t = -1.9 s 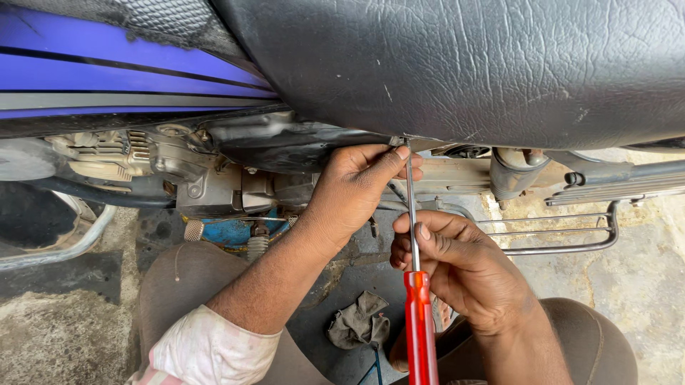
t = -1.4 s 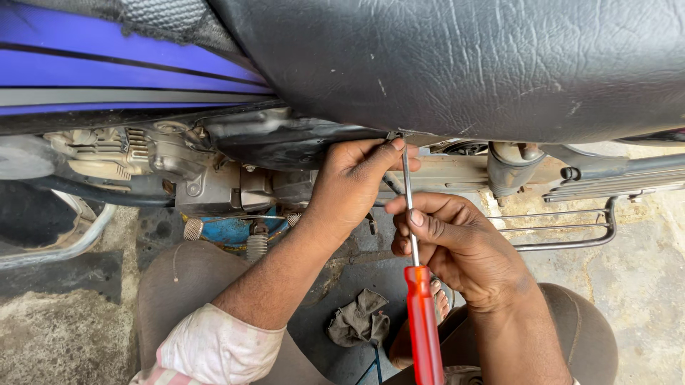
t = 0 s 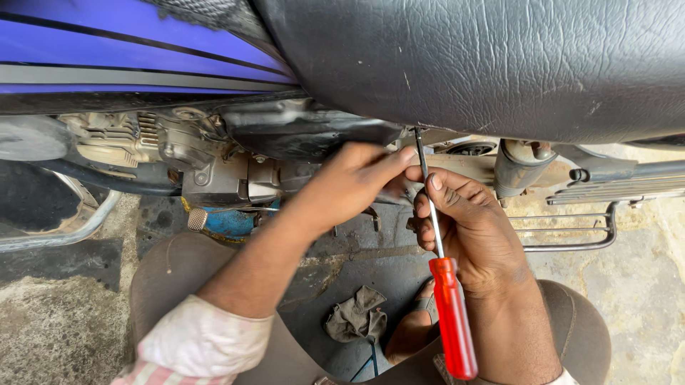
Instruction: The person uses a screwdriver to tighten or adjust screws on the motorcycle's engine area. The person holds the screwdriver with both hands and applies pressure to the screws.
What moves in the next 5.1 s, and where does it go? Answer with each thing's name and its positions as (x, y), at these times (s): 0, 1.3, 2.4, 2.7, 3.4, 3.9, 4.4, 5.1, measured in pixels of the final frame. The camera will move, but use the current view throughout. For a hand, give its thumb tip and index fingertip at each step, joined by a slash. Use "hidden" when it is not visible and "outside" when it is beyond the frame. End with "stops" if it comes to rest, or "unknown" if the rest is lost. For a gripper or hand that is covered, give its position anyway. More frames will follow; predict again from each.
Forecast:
red-handled screwdriver: (443, 263) (479, 266) (491, 262) (481, 263) (480, 263) (492, 263) (498, 260) (501, 262)
left hand: (414, 150)/(418, 174) (479, 231)/(511, 247) (480, 191)/(502, 188) (470, 179)/(498, 177) (475, 191)/(501, 181) (482, 184)/(504, 175) (481, 171)/(495, 180) (494, 177)/(513, 185)
right hand: (433, 177)/(409, 173) (486, 321)/(522, 293) (505, 322)/(497, 280) (476, 324)/(530, 283) (487, 333)/(475, 275) (484, 331)/(525, 289) (530, 313)/(526, 285) (520, 329)/(510, 279)

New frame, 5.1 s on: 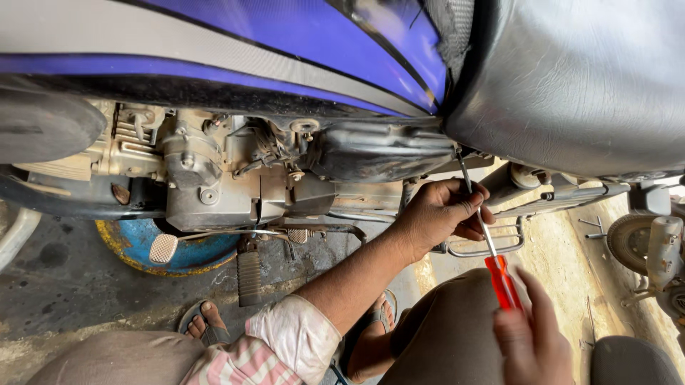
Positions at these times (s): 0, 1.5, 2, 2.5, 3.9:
left hand: (480, 196)/(489, 202) (456, 169)/(442, 179) (457, 169)/(446, 178) (457, 169)/(449, 178) (459, 170)/(452, 176)
right hand: (528, 306)/(505, 272) (477, 284)/(489, 252) (491, 289)/(487, 256) (518, 301)/(490, 260) (485, 282)/(486, 253)

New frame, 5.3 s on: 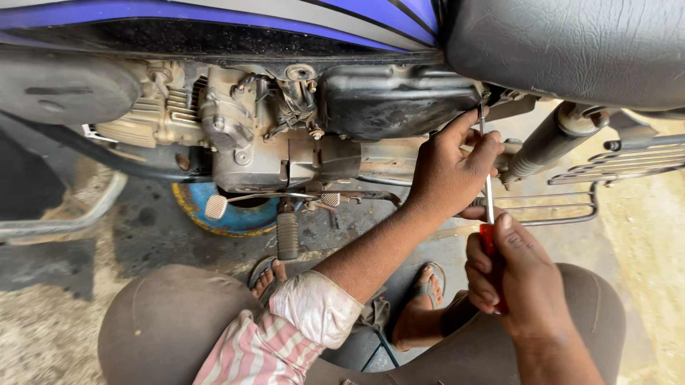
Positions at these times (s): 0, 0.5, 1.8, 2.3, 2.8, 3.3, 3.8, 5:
red-handled screwdriver: (490, 226) (338, 240) (344, 236) (361, 235) (343, 241) (350, 241) stops
left hand: (498, 137)/(489, 109) (336, 163)/(337, 148) (342, 163)/(327, 142) (340, 171)/(357, 167) (337, 169)/(348, 161) (352, 168)/(364, 163) (343, 160)/(360, 160) (345, 159)/(353, 161)
right hand: (507, 218)/(467, 217) (359, 237)/(332, 244) (348, 228)/(333, 209) (349, 197)/(339, 205) (350, 201)/(331, 205) (354, 204)/(336, 197) (350, 202)/(335, 195) (347, 205)/(336, 202)

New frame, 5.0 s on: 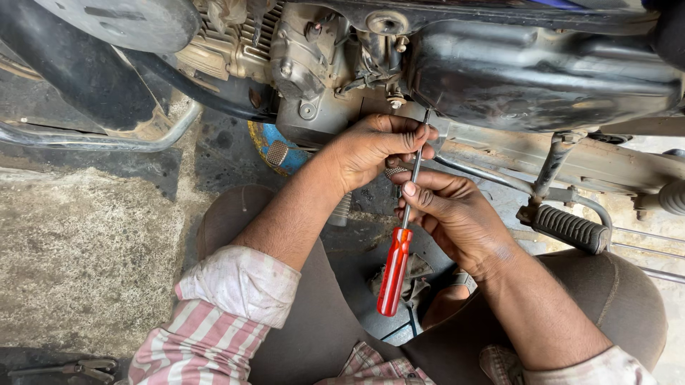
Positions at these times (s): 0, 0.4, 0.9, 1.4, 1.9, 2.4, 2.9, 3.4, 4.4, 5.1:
red-handled screwdriver: (402, 229) (409, 228) (401, 223) (397, 219) (358, 216) (351, 214) (358, 210) stops
left hand: (423, 133)/(433, 135) (425, 138)/(443, 140) (422, 134)/(423, 134) (390, 132)/(404, 128) (344, 264)/(368, 258) (337, 267)/(351, 240) (341, 257)/(361, 230) (342, 256)/(374, 251) (373, 261)/(352, 218) (356, 266)/(356, 228)
right hand: (409, 189)/(398, 181) (414, 182)/(394, 172) (410, 187)/(398, 183) (408, 166)/(398, 173) (394, 123)/(377, 131) (382, 109)/(375, 108) (391, 107)/(374, 103) (391, 107)/(374, 99) (386, 106)/(377, 102) (384, 102)/(379, 99)

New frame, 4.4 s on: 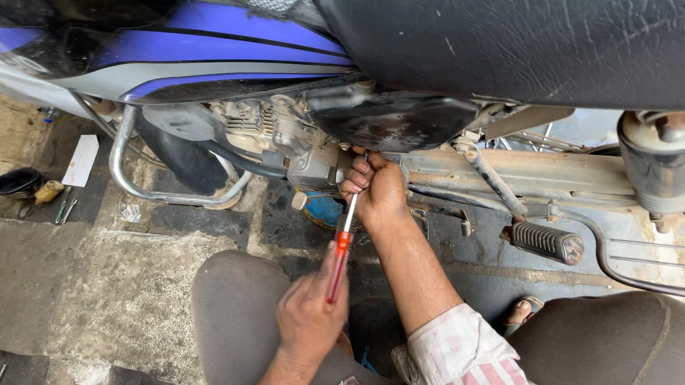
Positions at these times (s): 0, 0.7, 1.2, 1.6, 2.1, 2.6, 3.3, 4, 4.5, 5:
red-handled screwdriver: (346, 233) (346, 232) (345, 232) (346, 232) (352, 231) (345, 230) (354, 215) (373, 226) (346, 221) (327, 248)
left hand: (357, 277)/(332, 237) (337, 278)/(350, 252) (337, 275)/(347, 251) (344, 275)/(333, 239) (358, 275)/(336, 233) (354, 266)/(341, 232) (321, 247)/(303, 218) (387, 260)/(377, 227) (342, 252)/(321, 219) (309, 276)/(334, 255)
right hand: (372, 152)/(360, 150) (369, 150)/(361, 147) (367, 152)/(361, 147) (367, 153)/(361, 149) (374, 153)/(362, 149) (374, 154)/(363, 151) (360, 211)/(340, 208) (381, 209)/(379, 233) (363, 200)/(341, 215) (346, 172)/(337, 155)

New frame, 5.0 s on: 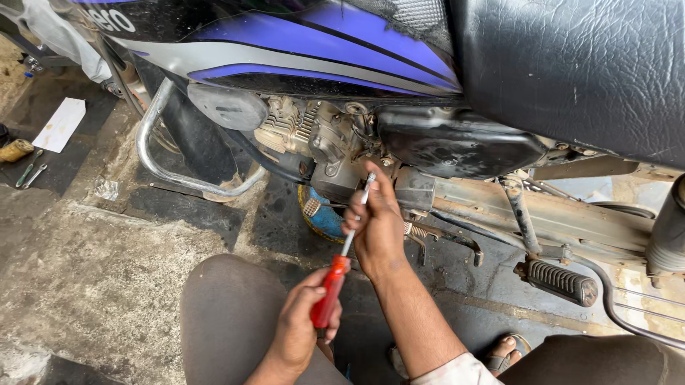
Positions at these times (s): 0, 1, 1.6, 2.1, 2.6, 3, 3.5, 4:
red-handled screwdriver: (342, 258) (345, 217) (349, 215) (341, 211) (345, 206) (363, 202) (368, 197) (371, 206)
left hand: (321, 284)/(345, 267) (333, 249)/(331, 219) (343, 260)/(350, 243) (332, 264)/(330, 239) (348, 265)/(308, 217) (168, 321)/(216, 224) (37, 335)/(39, 296) (255, 261)/(295, 246)
right hand: (375, 186)/(366, 168) (363, 177)/(355, 180) (367, 181)/(354, 156) (359, 176)/(346, 151) (356, 174)/(344, 165) (371, 172)/(355, 147) (382, 157)/(367, 149) (385, 166)/(373, 140)

